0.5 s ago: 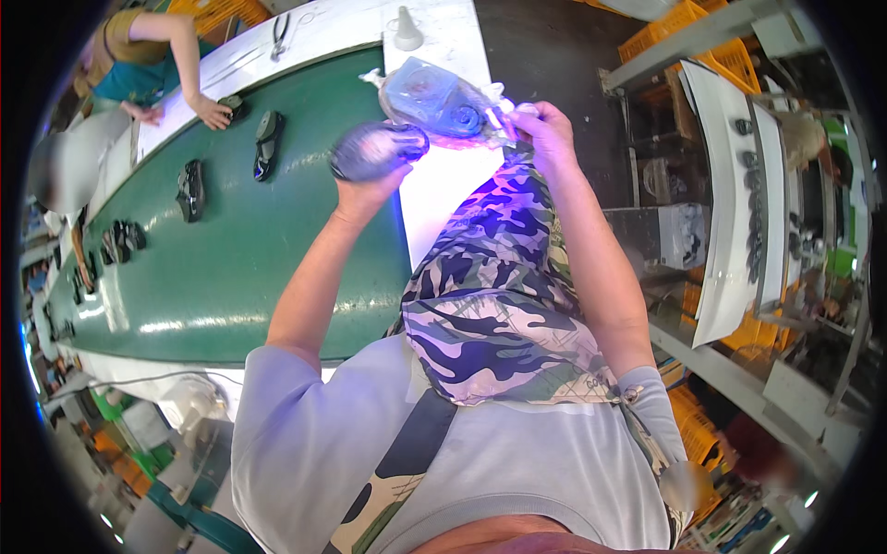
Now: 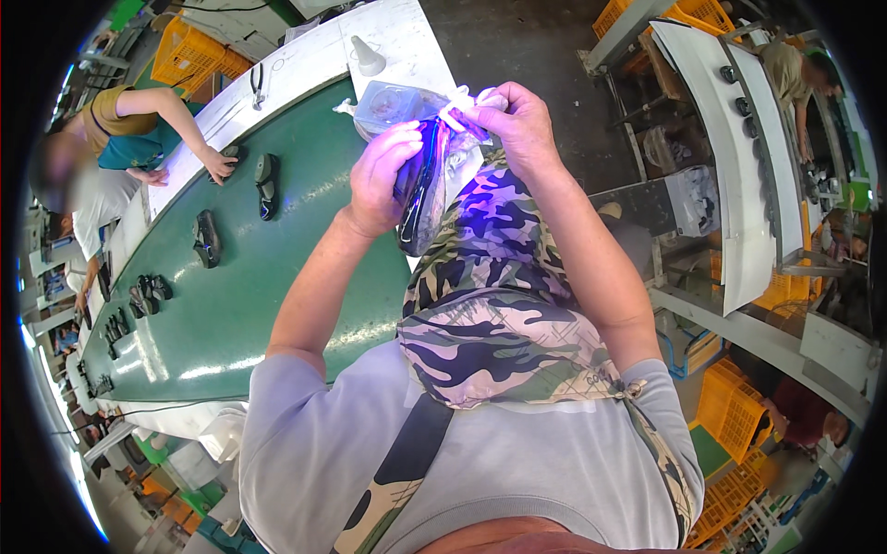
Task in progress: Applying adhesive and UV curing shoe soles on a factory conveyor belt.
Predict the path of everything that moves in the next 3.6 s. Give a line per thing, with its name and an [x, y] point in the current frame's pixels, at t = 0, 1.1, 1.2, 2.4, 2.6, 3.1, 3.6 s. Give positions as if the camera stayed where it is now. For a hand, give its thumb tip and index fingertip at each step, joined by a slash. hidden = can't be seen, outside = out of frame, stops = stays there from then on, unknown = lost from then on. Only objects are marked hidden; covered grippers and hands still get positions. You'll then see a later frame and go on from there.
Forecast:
black shoe: [421, 187] [437, 158] [437, 158] [437, 169] [440, 170] [445, 174] [450, 164]
cloth-wrapped applicator tool: [468, 107] [490, 97] [490, 94] [476, 163] [484, 164] [506, 168] [532, 153]
left hand: [422, 166]/[414, 142] [436, 205]/[448, 163] [436, 205]/[448, 164] [435, 158]/[452, 150] [437, 152]/[455, 147] [435, 137]/[462, 146] [436, 135]/[478, 141]
right hand: [469, 112]/[480, 107] [488, 106]/[502, 99] [488, 103]/[502, 97] [478, 171]/[489, 163] [485, 174]/[498, 165] [511, 180]/[526, 174] [535, 166]/[553, 164]

